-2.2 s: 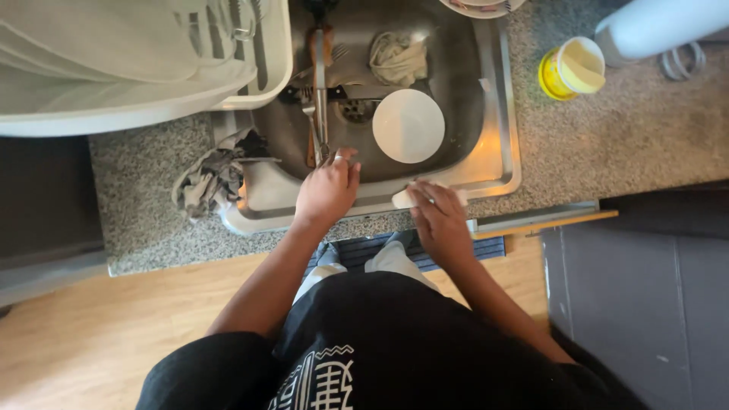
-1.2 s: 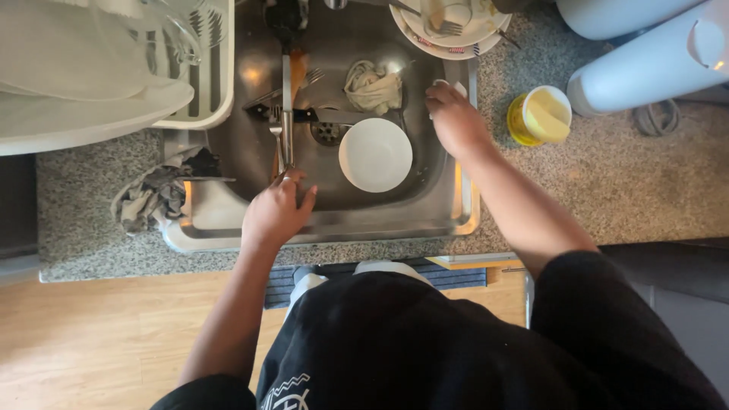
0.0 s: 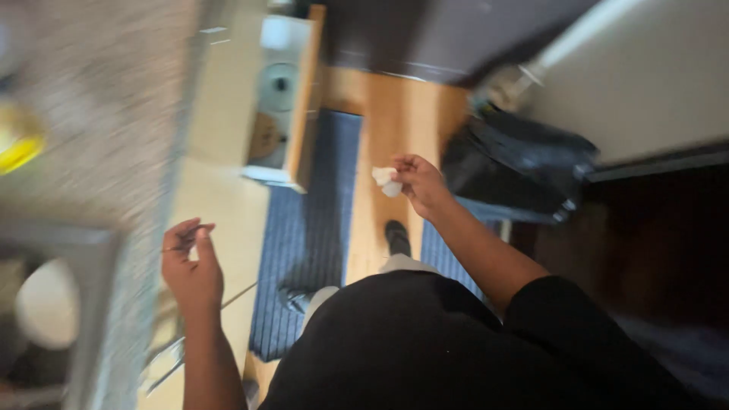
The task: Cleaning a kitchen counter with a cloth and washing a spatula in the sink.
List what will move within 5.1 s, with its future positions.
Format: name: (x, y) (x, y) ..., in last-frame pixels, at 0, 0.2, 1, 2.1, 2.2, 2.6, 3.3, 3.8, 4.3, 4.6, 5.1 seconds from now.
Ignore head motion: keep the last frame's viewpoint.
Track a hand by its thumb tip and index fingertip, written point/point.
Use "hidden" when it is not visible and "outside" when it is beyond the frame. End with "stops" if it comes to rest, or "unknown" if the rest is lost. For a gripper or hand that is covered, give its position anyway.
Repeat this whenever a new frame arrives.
crumpled white wipe: (387, 180) (449, 173) (481, 166) hidden hidden hidden hidden hidden hidden hidden hidden
black trash bag: (518, 165) (518, 165) (518, 165) (498, 125) (495, 119) (491, 135) (509, 171) (448, 180) stops
wood-front drawer: (308, 100) (308, 100) (308, 100) (308, 100) (308, 100) (308, 100) (308, 100) (308, 100) (338, 56) (341, 57) (339, 77)
left hand: (202, 233)/(199, 223) (301, 182)/(297, 173) (501, 117)/(492, 105) (513, 160)/(505, 150) (513, 162)/(506, 153) (476, 146)/(474, 133) (313, 203)/(303, 195) (318, 168)/(293, 153) (323, 163)/(314, 160) (318, 157)/(299, 146) (319, 171)/(307, 169)
right hand: (389, 176)/(395, 157) (451, 170)/(457, 155) (481, 158)/(487, 139) (480, 203)/(482, 189) (476, 202)/(480, 192) (490, 176)/(487, 180) (552, 163)/(565, 173) (386, 108)/(386, 95) (346, 104)/(339, 77) (345, 101)/(339, 82) (405, 136)/(402, 125)

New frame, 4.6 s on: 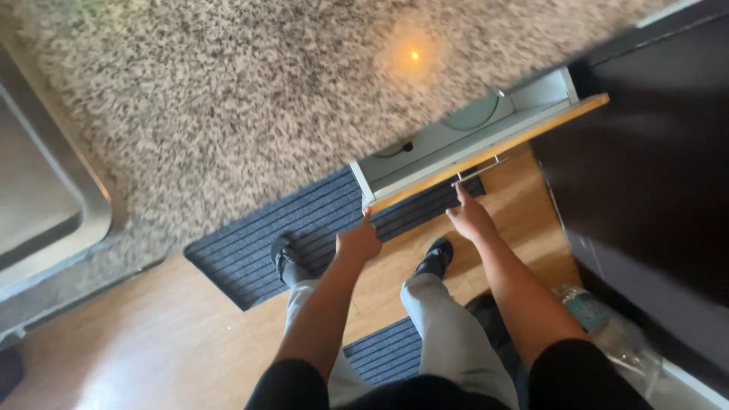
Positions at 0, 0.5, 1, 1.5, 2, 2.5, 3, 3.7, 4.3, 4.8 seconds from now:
wood-front drawer: (484, 156) (468, 163) (468, 163) (468, 163) (468, 163) (468, 163) (468, 163) hidden hidden hidden
left hand: (375, 242)/(367, 213) (361, 266)/(354, 248) (378, 170)/(374, 168) (380, 173)/(375, 167) (297, 319)/(299, 296) outside outside outside outside outside
right hand: (446, 216)/(458, 187) (485, 282)/(492, 264) (456, 321)/(460, 298) (457, 322)/(466, 299) (415, 351)/(420, 325) outside outside outside outside outside

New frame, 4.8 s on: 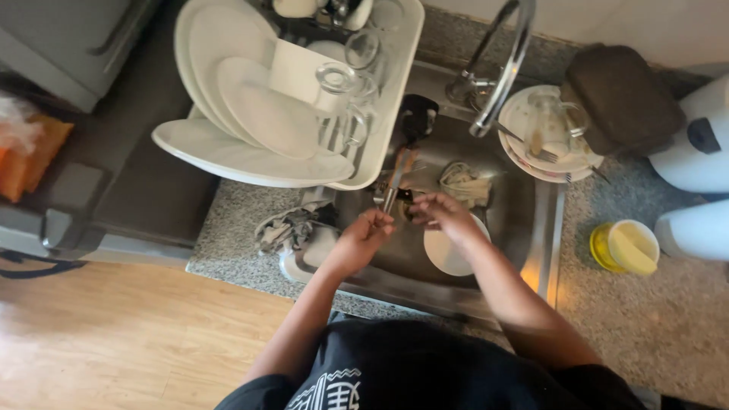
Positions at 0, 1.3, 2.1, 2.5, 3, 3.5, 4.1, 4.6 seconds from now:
black spatula with metal handle: (417, 118) (425, 129) (456, 148) (439, 133) (453, 141) (452, 152) (447, 164) (433, 162)
chrome tap handle: (492, 91) (492, 91) (503, 89) (468, 75) (482, 80) (483, 78) (486, 91) (486, 91)
left hand: (387, 230)/(390, 224) (400, 228)/(396, 214) (446, 167)/(437, 148) (440, 149)/(424, 146) (454, 155)/(440, 157) (441, 165)/(434, 165) (450, 170)/(441, 182) (442, 158)/(438, 164)
right hand: (424, 204)/(418, 199) (409, 178)/(408, 173) (505, 83)/(516, 74) (477, 65)/(477, 59) (497, 66)/(495, 62) (486, 77)/(491, 67) (460, 132)/(458, 136) (440, 143)/(443, 134)

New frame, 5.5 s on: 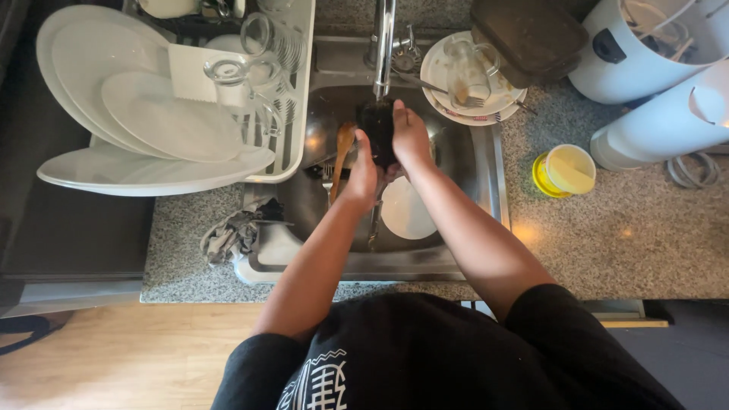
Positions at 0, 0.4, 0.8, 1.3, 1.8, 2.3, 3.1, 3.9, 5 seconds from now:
black spatula with metal handle: (378, 131) (378, 126) (386, 131) (404, 139) (406, 138) (380, 124) (421, 100) (469, 84) (407, 122)
left hand: (355, 125)/(395, 147) (374, 125)/(382, 156) (413, 156)/(410, 167) (420, 169)/(408, 160) (409, 159)/(394, 148) (374, 144)/(368, 123) (397, 142)/(395, 155) (402, 161)/(393, 161) (409, 143)/(406, 152)
right hand: (396, 104)/(390, 119) (387, 105)/(392, 95) (392, 93)/(394, 100) (396, 96)/(389, 112) (395, 123)/(398, 112) (391, 122)/(390, 110) (425, 88)/(418, 75) (472, 73)/(463, 51) (411, 118)/(409, 104)

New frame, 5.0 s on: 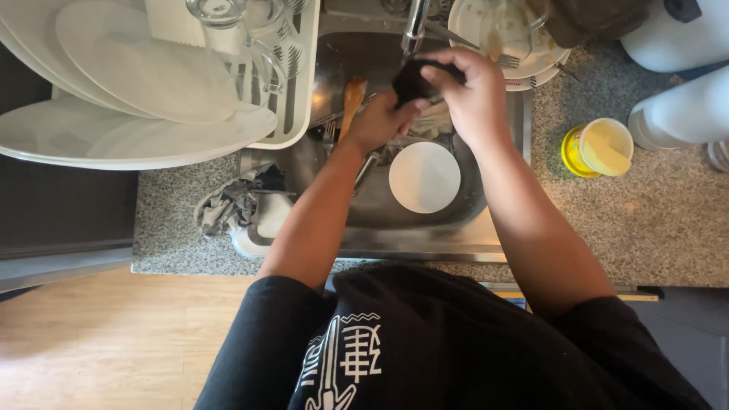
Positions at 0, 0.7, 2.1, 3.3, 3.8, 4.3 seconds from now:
black spatula with metal handle: (419, 80) (370, 71) (387, 81) (369, 59) (415, 33) (390, 39)
left hand: (419, 105)/(414, 115) (372, 117)/(369, 92) (359, 74)/(376, 92) (391, 105)/(392, 99) (377, 130)/(376, 123) (380, 130)/(378, 135)
right hand: (426, 75)/(425, 58) (382, 50)/(381, 33) (398, 46)/(389, 29) (384, 49)/(385, 43) outside (387, 56)/(380, 57)

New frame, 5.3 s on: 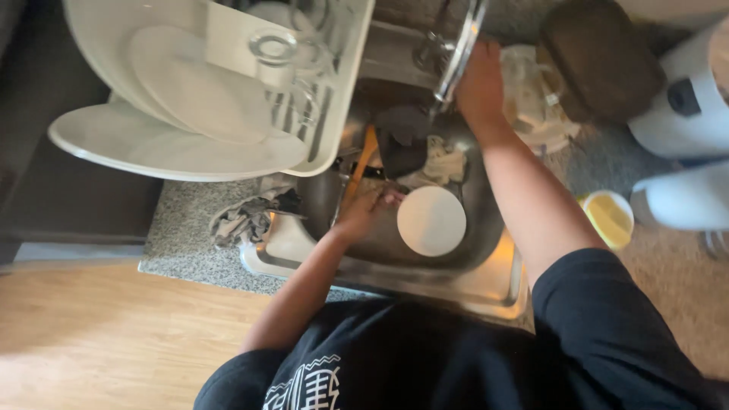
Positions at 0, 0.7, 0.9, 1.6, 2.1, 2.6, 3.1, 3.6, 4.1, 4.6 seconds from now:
black spatula with metal handle: (402, 139) (399, 147) (396, 146) (428, 169) (524, 185) (439, 174) (498, 184) (433, 173) (427, 169) (443, 195)
chrome tap handle: (469, 55) (462, 32) (449, 40) (444, 45) stops
left hand: (390, 197)/(396, 197) (388, 195)/(390, 193) (388, 197)/(389, 193) (390, 209)/(396, 192) (381, 232)/(379, 196) (374, 246)/(374, 217) (377, 235)/(379, 201) (372, 234)/(380, 196) (380, 222)/(380, 223) (401, 236)/(406, 212)
right hand: (466, 72)/(465, 51) (458, 42)/(465, 42) (446, 50)/(460, 38) (386, 208)/(383, 195) (411, 206)/(415, 204) (380, 239)/(382, 230) (382, 235)/(380, 226) (377, 239)/(383, 236) (378, 233)/(404, 233) (406, 229)/(414, 218)

